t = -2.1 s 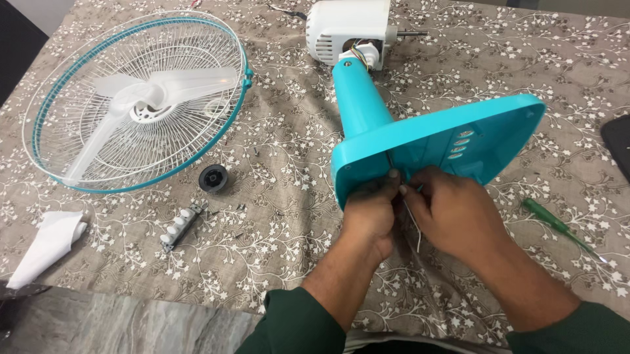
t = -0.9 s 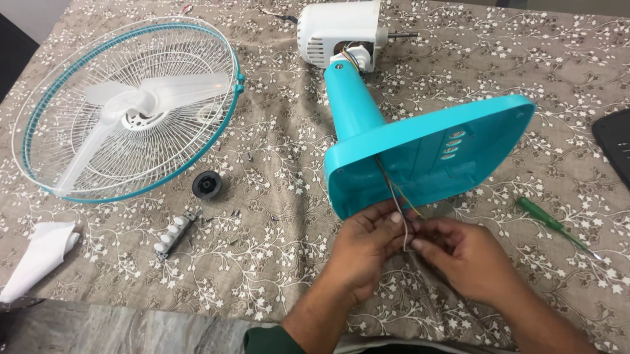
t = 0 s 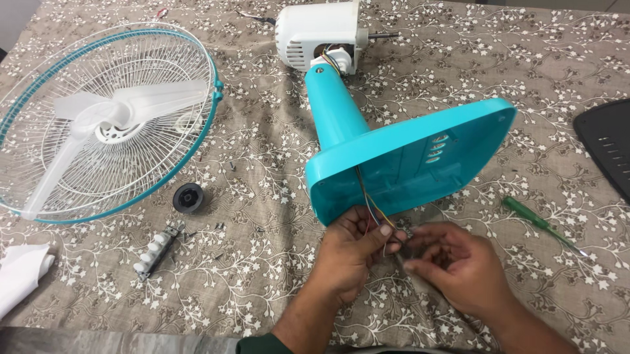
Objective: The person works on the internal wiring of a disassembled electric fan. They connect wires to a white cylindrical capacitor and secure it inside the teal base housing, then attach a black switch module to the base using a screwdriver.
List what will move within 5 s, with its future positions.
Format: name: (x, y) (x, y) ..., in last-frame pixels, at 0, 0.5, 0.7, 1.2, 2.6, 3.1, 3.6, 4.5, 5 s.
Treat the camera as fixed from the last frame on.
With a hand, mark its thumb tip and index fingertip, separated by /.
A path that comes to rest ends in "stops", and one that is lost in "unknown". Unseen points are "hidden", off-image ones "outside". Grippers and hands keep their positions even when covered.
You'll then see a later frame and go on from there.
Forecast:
white cylindrical capacitor: hidden hidden hidden hidden outside outside (581, 257) (440, 341) (464, 345)
left hand: (387, 227)/(384, 219) (389, 229)/(387, 222) (389, 229)/(386, 220) (374, 263)/(358, 225) (375, 270)/(370, 260) (379, 264)/(375, 258) (426, 283)/(422, 261) (459, 301)/(458, 303) (476, 323)/(470, 313)
right hand: (414, 267)/(416, 234) (428, 242)/(429, 241) (430, 239)/(432, 254) (448, 242)/(442, 243) (589, 213)/(616, 199) outside (567, 264)/(570, 252) (475, 288)/(459, 270) (472, 291)/(464, 284)

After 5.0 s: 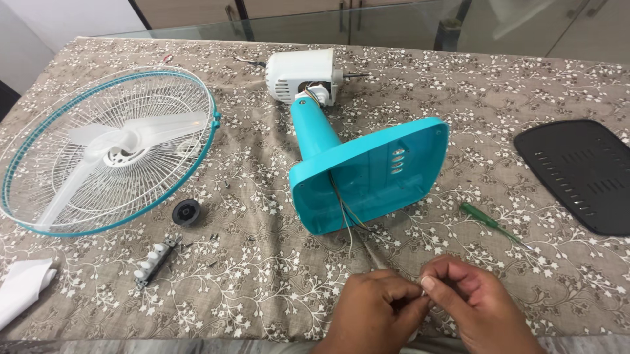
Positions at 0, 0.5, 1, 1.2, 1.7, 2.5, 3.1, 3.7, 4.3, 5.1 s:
white cylindrical capacitor: (416, 326) (436, 328) (448, 330) (440, 321) (417, 276) (374, 250) (369, 258) (361, 254) (359, 257) (356, 262)
bundle of colored fan wires: (346, 211) (346, 211) (346, 204) (348, 203) (351, 192) (353, 185) (343, 191) (340, 195) (345, 197) (344, 200)
left hand: (425, 305)/(420, 298) (428, 280)/(424, 272) (371, 247)/(370, 239) (372, 247)/(376, 238) (381, 216)/(376, 207) (376, 206)/(379, 201) (375, 213)/(377, 211) (378, 222)/(379, 224) (383, 234)/(386, 225) (377, 239)/(379, 235)
right hand: (428, 284)/(423, 280) (427, 299)/(424, 291) (451, 290)/(444, 285) (454, 290)/(447, 285) (423, 251)/(419, 235) (382, 228)/(378, 223) (375, 231)/(372, 229) (398, 226)/(391, 211) (396, 233)/(398, 222) (408, 244)/(402, 222)

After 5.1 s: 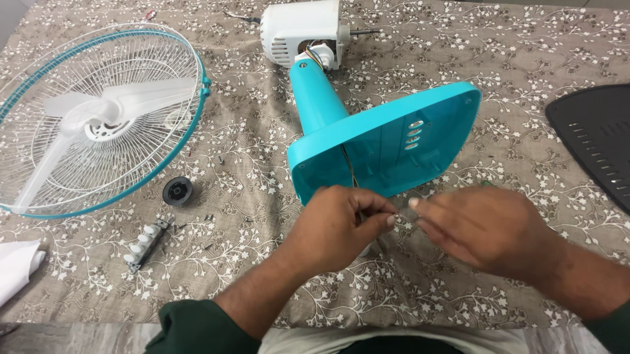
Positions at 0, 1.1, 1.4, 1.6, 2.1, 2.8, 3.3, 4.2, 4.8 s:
left hand: (389, 223)/(391, 218) (397, 221)/(402, 211) (397, 225)/(399, 221) (398, 219)/(401, 220) (396, 224)/(403, 212) (399, 220)/(398, 218) (400, 223)/(401, 212) (396, 218)/(397, 208) (396, 212)/(397, 213)
right hand: (423, 229)/(418, 205) (427, 215)/(417, 209) (420, 221)/(418, 206) (429, 222)/(413, 209) (419, 217)/(414, 218) (413, 225)/(414, 210) (422, 217)/(415, 220) (412, 224)/(407, 218) (407, 215)/(413, 202)

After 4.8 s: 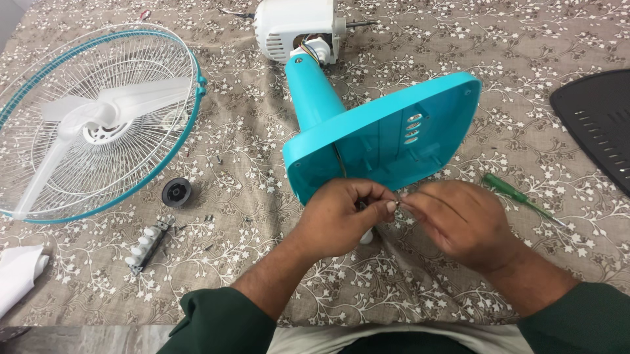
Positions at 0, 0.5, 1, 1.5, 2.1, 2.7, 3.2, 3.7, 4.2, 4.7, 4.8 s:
bundle of colored fan wires: (345, 173) (338, 177) (343, 176) (348, 181) (347, 182) (347, 183) (341, 183) (344, 183) stops
left hand: (392, 207)/(394, 208) (390, 207)/(387, 203) (393, 212)/(391, 212) (394, 217)/(393, 209) (392, 214)/(391, 206) (394, 214)/(391, 207) (390, 211)/(387, 204) (390, 215)/(390, 196) (336, 236)/(332, 218) (220, 264)/(214, 253) (197, 266)/(190, 256)
right hand: (403, 209)/(409, 196) (413, 203)/(406, 189) (408, 211)/(401, 203) (408, 206)/(408, 215) (408, 211)/(410, 201) (406, 211)/(412, 203) (419, 194)/(406, 196) (409, 192)/(397, 202) (364, 251)/(383, 221) (352, 277)/(386, 283) (323, 297)/(356, 297)

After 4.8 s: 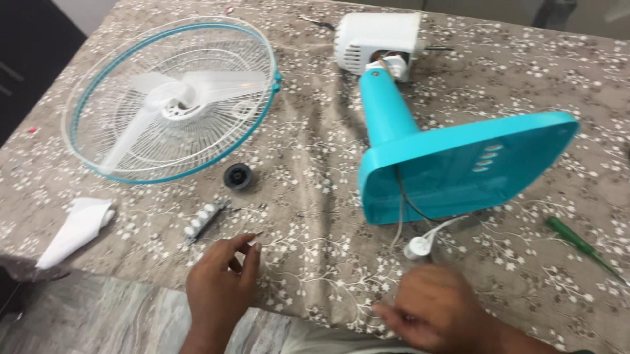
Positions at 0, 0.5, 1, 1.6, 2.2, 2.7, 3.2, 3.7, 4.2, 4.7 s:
white cylindrical capacitor: (417, 248) (417, 248) (417, 248) (417, 248) (417, 248) (417, 248) (415, 254) (393, 201) (395, 191) (399, 190)
bundle of colored fan wires: (407, 202) (407, 202) (407, 202) (407, 202) (407, 202) (407, 202) (392, 196) (390, 169) stops
small metal screw: hidden hidden hidden (235, 208) (376, 229) (496, 247) (478, 243) (473, 245) stops
left hand: (257, 249)/(251, 238) (167, 242)/(153, 230) (216, 234)/(209, 225) (229, 233)/(223, 227) (255, 233)/(252, 219) (427, 268)/(413, 246) (434, 254)/(404, 214) (404, 193)/(396, 184) (430, 204)/(392, 170) (422, 204)/(394, 161)
right hand: (380, 308)/(415, 316) (291, 252)/(285, 238) (241, 219)/(239, 193) (237, 212)/(243, 206) (360, 300)/(349, 287) (503, 257)/(501, 247) (488, 254)/(487, 243) (481, 255)/(480, 244) stops

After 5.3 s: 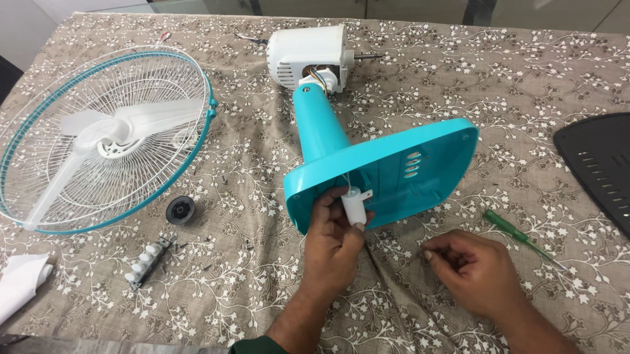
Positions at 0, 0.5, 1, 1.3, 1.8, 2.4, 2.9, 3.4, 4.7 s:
white cylindrical capacitor: (354, 207) (357, 201) (359, 200) (362, 206) (364, 209) (356, 195) (342, 203) (342, 203) (358, 202)
small metal screw: (424, 248) (424, 243) (376, 202) (379, 205) (382, 220) (368, 202) (370, 207) (394, 204) (375, 212)
left hand: (360, 225)/(347, 188) (362, 217)/(348, 182) (363, 217)/(348, 183) (369, 221)/(354, 193) (370, 221)/(352, 195) (356, 211)/(347, 196) (354, 208)/(342, 190) (348, 211)/(331, 182) (363, 213)/(350, 199)
right hand: (428, 257)/(430, 249) (429, 254)/(428, 240) (383, 211)/(382, 201) (385, 213)/(385, 205) (387, 225)/(385, 216) (370, 209)/(369, 200) (377, 217)/(373, 204) (396, 211)/(396, 204) (382, 220)/(380, 212)

